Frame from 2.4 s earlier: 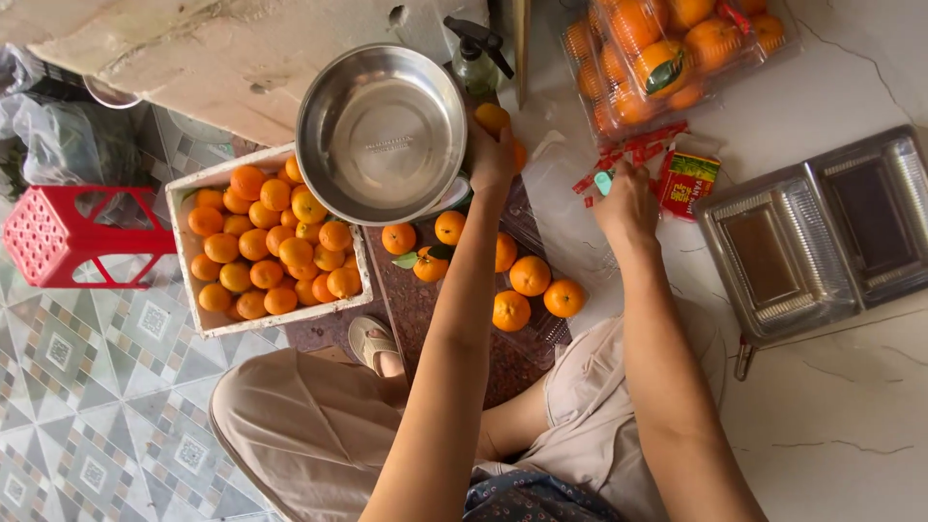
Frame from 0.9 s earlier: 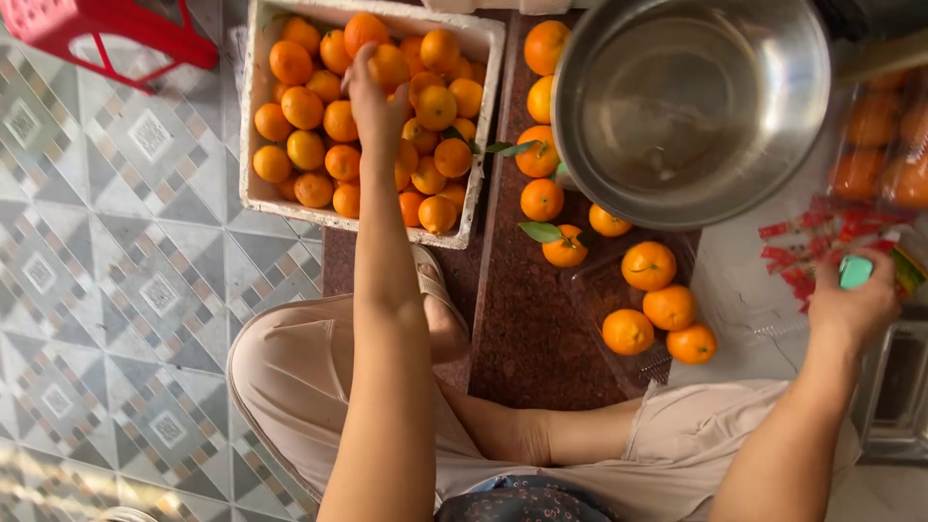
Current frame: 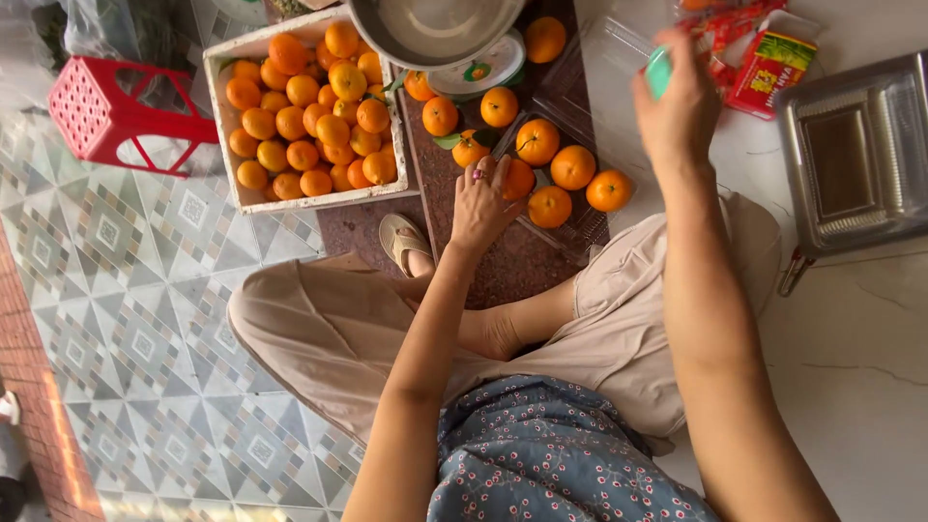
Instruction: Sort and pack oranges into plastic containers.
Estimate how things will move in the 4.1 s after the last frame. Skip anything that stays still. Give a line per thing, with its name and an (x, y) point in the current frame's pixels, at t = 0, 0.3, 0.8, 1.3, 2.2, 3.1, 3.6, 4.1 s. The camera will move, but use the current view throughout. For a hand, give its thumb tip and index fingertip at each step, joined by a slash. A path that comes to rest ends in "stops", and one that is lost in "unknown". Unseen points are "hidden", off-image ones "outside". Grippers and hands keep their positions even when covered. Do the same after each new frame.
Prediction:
green stapler: (658, 73) (546, 203) (558, 206) (563, 193) (610, 145) (608, 164) (621, 151) (740, 81)
orange: (515, 178) (509, 171) (502, 177) (494, 183) stops
orange: hidden hidden hidden hidden (391, 139) (555, 222) stops
left hand: (517, 201)/(505, 155) (511, 194)/(490, 148) (516, 178)/(505, 156) (474, 163)/(460, 162) (390, 160)/(362, 123) (553, 251)/(564, 197) (542, 239)/(554, 216) (543, 233)/(568, 218)
right hand: (635, 80)/(660, 42) (545, 215)/(544, 179) (544, 225)/(538, 180) (547, 213)/(547, 161) (582, 142)/(598, 118) (586, 166)/(604, 148) (602, 160)/(633, 141) (712, 98)/(744, 76)

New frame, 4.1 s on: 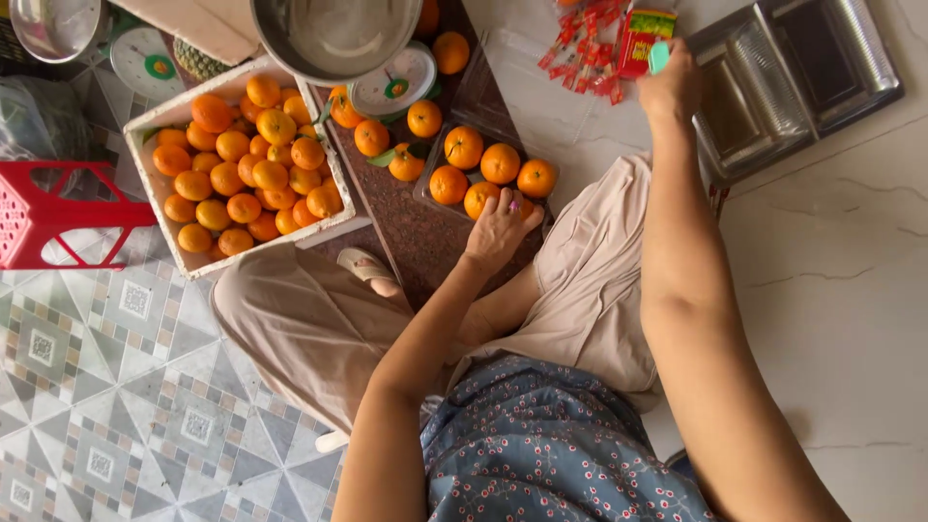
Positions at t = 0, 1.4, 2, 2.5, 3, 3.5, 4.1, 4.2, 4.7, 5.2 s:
green stapler: (658, 57) (537, 96) (526, 116) (598, 65) (599, 97) (599, 128) (597, 152) (603, 163) (589, 193) (534, 224)
clear plastic clamshell with oranges: (489, 174) (504, 172) (506, 169) (514, 165) (503, 173) (512, 172) (519, 154) (526, 139) (530, 130) (525, 120)
orange: (448, 184) (448, 184) (448, 184) (448, 184) (448, 184) (448, 184) (467, 167) (471, 141) (484, 117) (483, 92)
orange: (528, 213) (550, 191) (550, 191) (550, 191) (550, 191) (550, 191) (555, 186) (550, 181) (542, 179) (518, 166)
small red sachet: hidden (510, 118) (526, 125) (538, 131) (538, 131) (538, 131) hidden hidden hidden hidden
left hand: (518, 228)/(538, 207) (438, 193)/(421, 175) (448, 199)/(437, 181) (455, 203)/(438, 192) (432, 196)/(428, 194) (460, 187)/(456, 183) (480, 170)/(439, 156) (485, 143)/(436, 121) (539, 175)/(517, 188) (512, 163)/(490, 171)
right hand: (638, 77)/(660, 51) (526, 103)/(525, 85) (531, 120)/(524, 102) (577, 48)/(594, 23) (576, 104)/(574, 91) (586, 154)/(588, 140) (565, 175)/(589, 166) (564, 169)/(576, 162) (564, 174)/(594, 175) (533, 203)/(526, 206)

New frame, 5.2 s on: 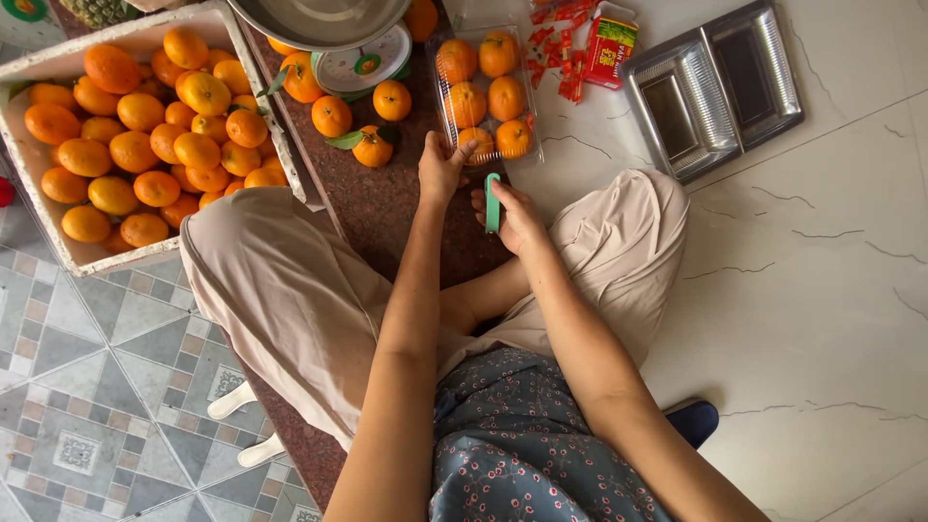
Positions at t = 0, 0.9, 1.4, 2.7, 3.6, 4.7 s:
green stapler: (493, 202) (508, 188) (518, 182) (485, 180) (493, 171) (441, 179)
orange: (455, 61) (457, 60) (437, 83) (433, 104) (429, 114) (439, 127)
orange: (476, 145) (481, 145) (498, 147) (510, 134) (513, 124) (519, 117)
left hand: (474, 140)/(450, 148) (483, 144)/(456, 148) (499, 156)/(474, 167) (470, 139)/(466, 146) (476, 141)/(472, 152) (420, 146)/(412, 153)
right hand: (493, 180)/(483, 185) (506, 167)/(502, 174) (503, 159)/(505, 168) (492, 159)/(482, 156) (500, 148)/(497, 151) (438, 155)/(431, 160)

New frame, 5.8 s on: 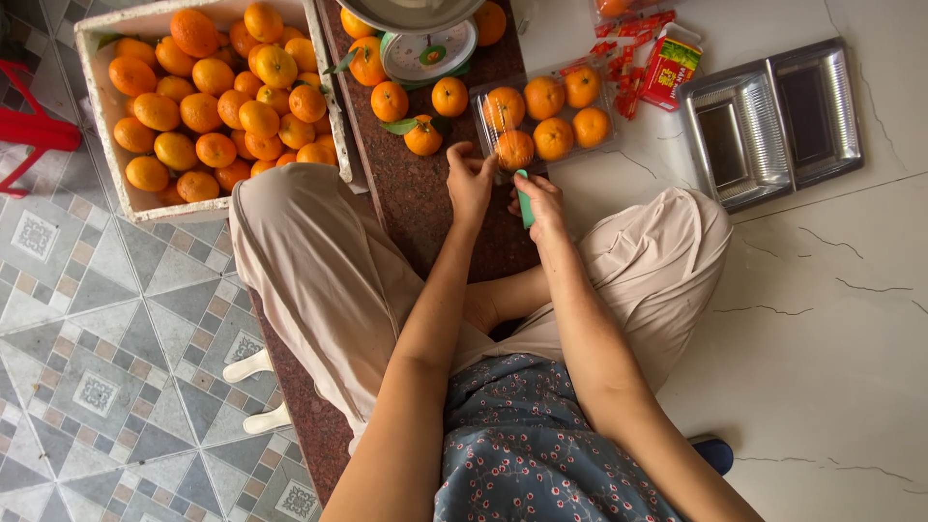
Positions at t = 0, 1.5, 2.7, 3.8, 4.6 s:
green stapler: (523, 199) (524, 189) (648, 108) (557, 56) (515, 146)
clear plastic clamshell with oranges: (547, 116) (559, 111) (530, 159) (524, 113) (531, 98)
orange: (515, 149) (524, 137) (492, 178) (495, 142) (499, 137)
orange: (590, 128) (563, 64) (541, 117) (532, 72) (526, 58)
left hand: (493, 154)/(471, 149) (522, 166)/(516, 169) (482, 205)/(482, 209) (482, 167)/(481, 170) (505, 163)/(509, 166)
right hand: (519, 174)/(517, 176) (539, 167)/(528, 164) (628, 101)/(641, 95) (543, 73)/(558, 40) (513, 151)/(520, 138)

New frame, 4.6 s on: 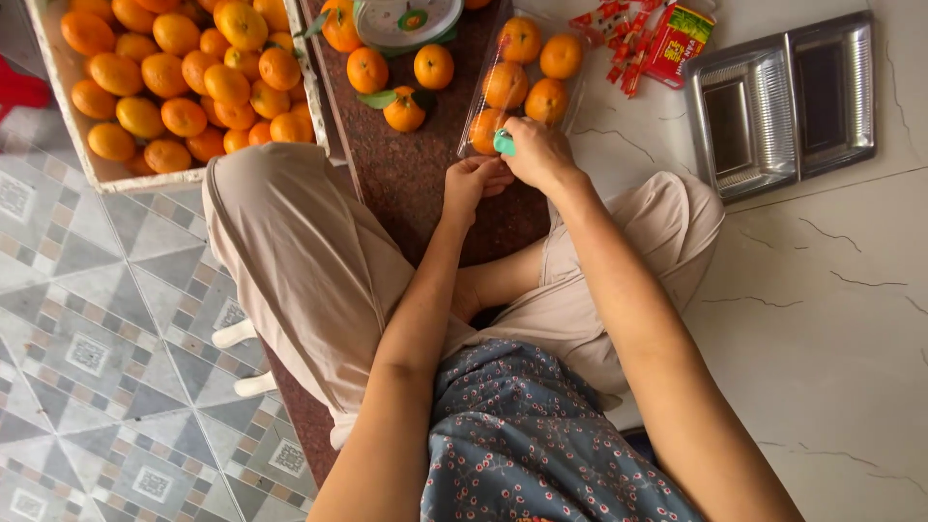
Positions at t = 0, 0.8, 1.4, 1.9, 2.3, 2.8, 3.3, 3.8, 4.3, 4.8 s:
green stapler: (505, 142) (496, 197) (496, 193) (503, 188) (501, 189) (499, 190) (638, 85) (587, 100) (858, 73) outside
clear plastic clamshell with oranges: (525, 87) (524, 95) (521, 96) (522, 94) (522, 95) (520, 99) (520, 151) (515, 148) outside outside
orange: (489, 130) (490, 133) (487, 134) (487, 134) (488, 135) (489, 136) (481, 171) (481, 138) outside hidden
orange: (519, 41) (518, 46) (513, 46) (512, 47) (512, 46) (511, 48) (534, 104) (557, 108) hidden hidden
left hand: (495, 158)/(500, 160) (495, 159)/(493, 168) (490, 161)/(489, 172) (492, 163)/(490, 172) (493, 164)/(491, 172) (491, 162)/(491, 171) (473, 197)/(472, 202) (487, 173)/(471, 174) outside (588, 95)/(590, 77)
right hand: (502, 148)/(511, 133) (507, 176)/(496, 167) (505, 168)/(493, 168) (509, 164)/(497, 166) (505, 166)/(500, 163) (503, 166)/(500, 165) (609, 84)/(619, 77) (563, 123)/(574, 117) (881, 34)/(884, 28) outside

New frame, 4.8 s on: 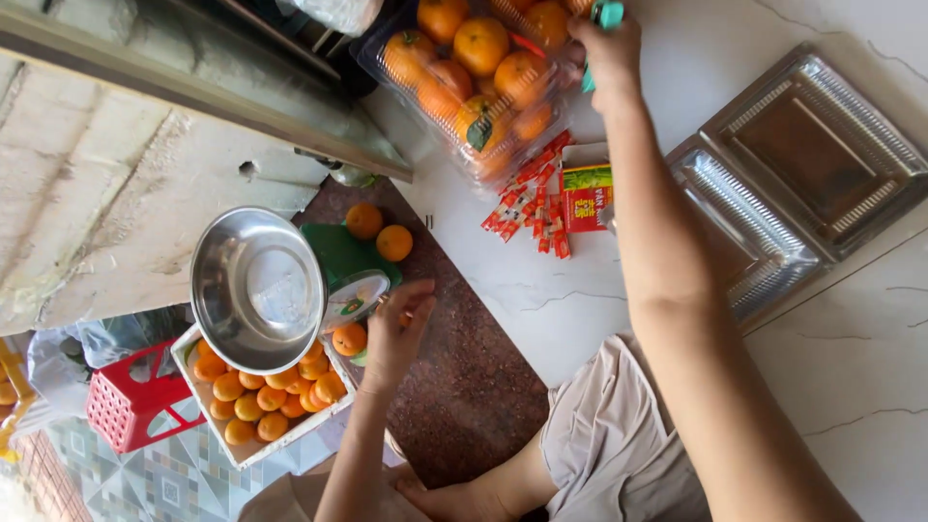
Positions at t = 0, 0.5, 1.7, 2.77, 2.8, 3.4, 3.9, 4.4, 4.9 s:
green stapler: (602, 32) (536, 115) (685, 142) (696, 241) (695, 240) (682, 243) (683, 239) (686, 239) (684, 247)
clear plastic clamshell with oranges: (529, 22) (465, 1) stops
small red sachet: (528, 45) hidden hidden (462, 14) stops
empty clear plastic clamshell: (776, 181) (776, 181) (776, 181) (670, 153) (669, 153) (660, 156) (663, 155) (664, 156) (649, 169)
left hand: (429, 304)/(426, 286) (446, 329)/(440, 316) (175, 374)/(168, 372) (542, 156)/(542, 154) (541, 156)/(540, 155) (538, 153)/(535, 152) (535, 148)/(538, 143) (546, 151)/(535, 143) (557, 146)/(541, 153)
right hand: (571, 23)/(583, 17) (525, 154)/(535, 117) (685, 157)/(701, 130) (669, 228)/(709, 217) (668, 227)/(708, 217) (658, 230)/(700, 217) (660, 226)/(704, 215) (663, 226)/(711, 215) (660, 233)/(694, 224)

